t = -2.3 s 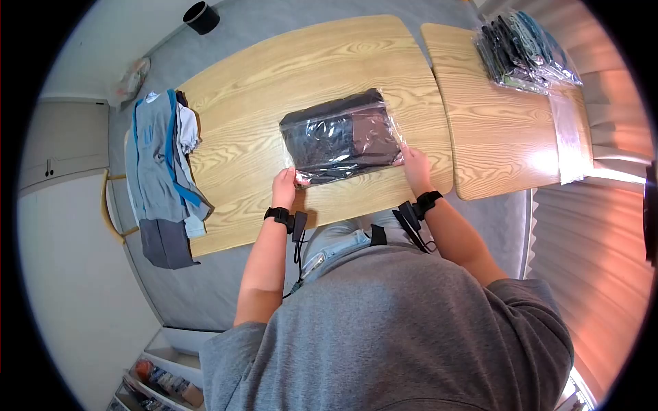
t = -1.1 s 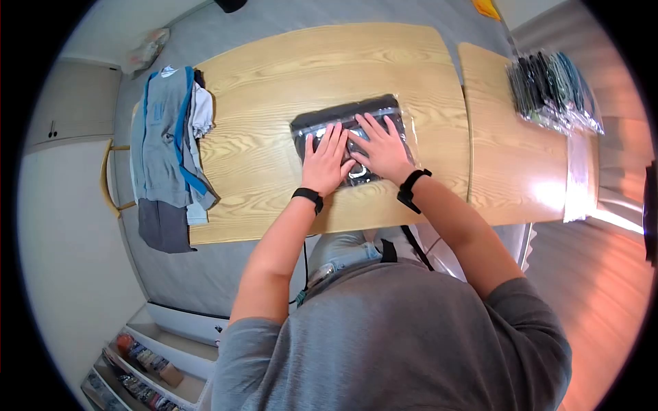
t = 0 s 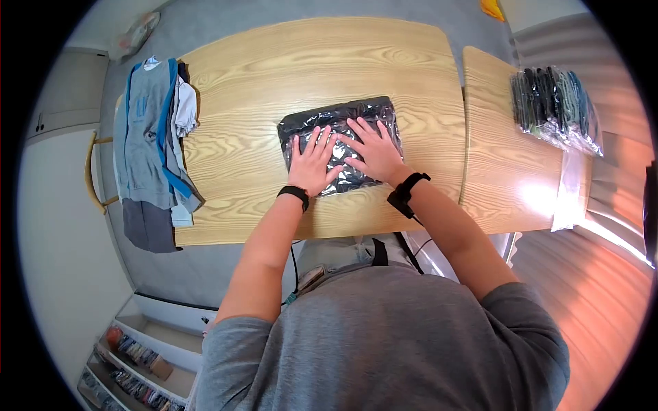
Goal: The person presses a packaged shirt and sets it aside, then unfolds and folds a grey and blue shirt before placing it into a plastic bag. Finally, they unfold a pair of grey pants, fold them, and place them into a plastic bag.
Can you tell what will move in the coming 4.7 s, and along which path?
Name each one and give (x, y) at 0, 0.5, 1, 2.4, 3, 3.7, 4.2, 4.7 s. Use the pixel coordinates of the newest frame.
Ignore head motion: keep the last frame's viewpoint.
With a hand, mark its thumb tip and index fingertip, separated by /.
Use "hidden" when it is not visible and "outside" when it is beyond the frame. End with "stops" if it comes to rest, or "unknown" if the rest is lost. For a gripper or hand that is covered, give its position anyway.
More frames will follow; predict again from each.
left hand: (340, 165)/(334, 132) (294, 187)/(281, 177) (287, 179)/(292, 189) (339, 168)/(334, 140) (340, 167)/(335, 138) unknown
right hand: (348, 156)/(340, 133) (401, 168)/(405, 167) (408, 160)/(406, 172) (347, 170)/(340, 148) (353, 169)/(347, 146) (356, 161)/(349, 136) (356, 160)/(349, 137) (353, 147)/(346, 128)

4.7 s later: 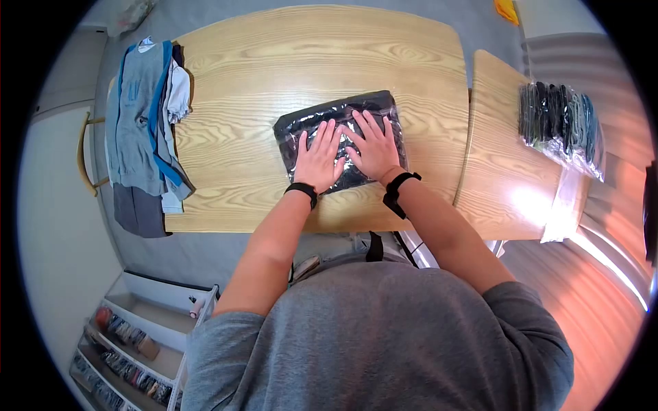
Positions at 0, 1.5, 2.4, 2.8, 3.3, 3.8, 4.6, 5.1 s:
dark shirt in clear plastic bag: (341, 141) (342, 143) (331, 145) (342, 162) (340, 178) (340, 164) (339, 155) (340, 156)
left hand: (343, 155)/(339, 125) (306, 194)/(308, 179) (272, 170)/(265, 150) (287, 167)/(278, 168) (296, 177)/(291, 162) (338, 158)/(329, 133) (336, 153)/(327, 127) (337, 152)/(328, 127)
right hand: (349, 146)/(344, 126) (400, 170)/(398, 156) (393, 150)/(396, 138) (398, 162)/(407, 163) (372, 190)/(384, 168) (345, 171)/(344, 147) unknown

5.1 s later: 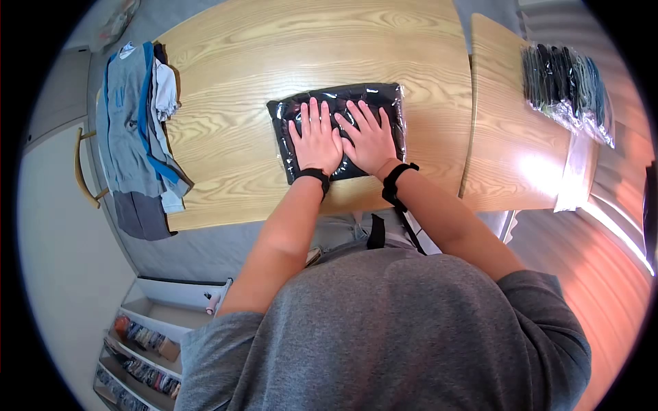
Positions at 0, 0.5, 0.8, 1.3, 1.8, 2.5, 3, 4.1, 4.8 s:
dark shirt in clear plastic bag: (338, 130) (339, 130) (338, 130) (338, 131) (339, 131) (340, 128) (385, 135) (476, 54) (479, 46)
right hand: (344, 137)/(339, 114) (342, 128)/(336, 105) (340, 123)/(334, 102) unknown

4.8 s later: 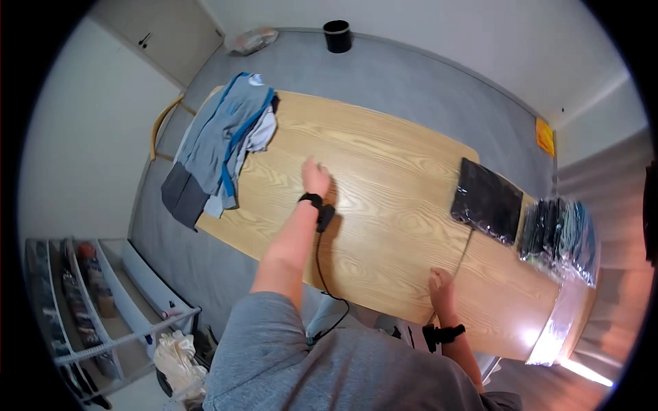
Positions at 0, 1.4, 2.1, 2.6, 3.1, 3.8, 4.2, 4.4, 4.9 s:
grey and blue sweatshirt: (223, 137) (234, 217) (326, 296) (265, 268) (290, 195) (350, 197) (330, 207) (329, 209) (336, 211)
left hand: (323, 164)/(312, 153) (266, 224)/(277, 211) (88, 285)/(96, 253) (112, 209)/(119, 209) (232, 32)/(238, 27) (293, 239)/(305, 220) (274, 250)/(282, 237) stops
right hand: (432, 275)/(434, 267) (406, 308)/(413, 292) (446, 270)/(448, 256) (377, 339)/(370, 333) (379, 254)/(385, 255) (392, 270)/(407, 274) (368, 228)/(378, 216) (365, 194)/(373, 183) (401, 272)/(402, 277)

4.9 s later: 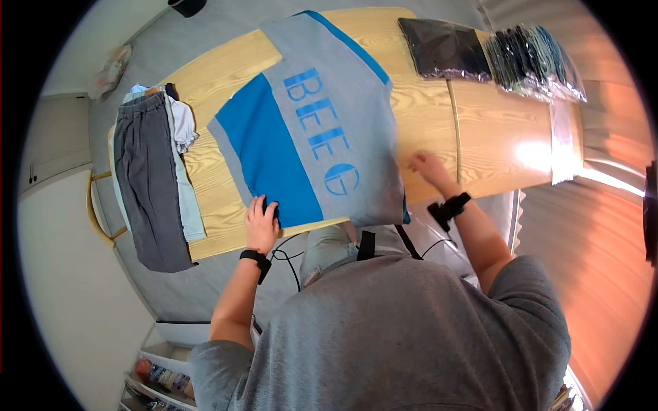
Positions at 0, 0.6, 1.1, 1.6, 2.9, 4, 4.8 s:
grey and blue sweatshirt: (306, 139) (312, 146) (315, 146) (322, 169) (303, 144) (315, 147) (303, 145)
left hand: (274, 218)/(275, 202) (276, 217)/(277, 202) (266, 207)/(262, 216) (267, 236)/(265, 235) (287, 192)/(288, 181) (260, 221)/(264, 206) (256, 211)/(257, 206)
right hand: (409, 156)/(411, 160) (416, 190)/(416, 195) (396, 221)/(391, 211) (412, 232)/(421, 237) (374, 177)/(386, 170) (404, 159)/(405, 150) (404, 158)/(405, 152)

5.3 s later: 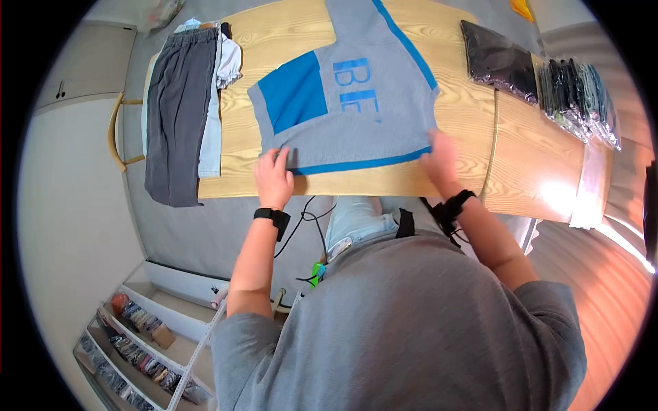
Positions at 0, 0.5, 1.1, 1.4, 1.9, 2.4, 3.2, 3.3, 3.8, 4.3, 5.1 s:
grey and blue sweatshirt: (347, 108) (342, 103) (338, 90) (335, 92) (345, 113) (350, 109) (363, 109) (361, 110) (359, 111) (350, 116) (349, 119)
left hand: (284, 169)/(285, 147) (299, 141)/(289, 122) (258, 84)/(253, 74) (258, 82)/(257, 75) (264, 122)/(271, 114) (267, 113)/(275, 88) (380, 187)/(401, 175) (381, 196)/(400, 188) (324, 156)/(325, 148) (262, 114)/(264, 124) (263, 109)/(257, 109)
right hand: (428, 149)/(428, 131) (362, 137)/(356, 112) outside/(376, 2) outside/(388, 3) (428, 111)/(428, 113) (418, 47)/(413, 40) (431, 73)/(429, 58) (431, 73)/(428, 62) (431, 72)/(425, 70) (420, 68)/(426, 71) (418, 69)/(425, 70)

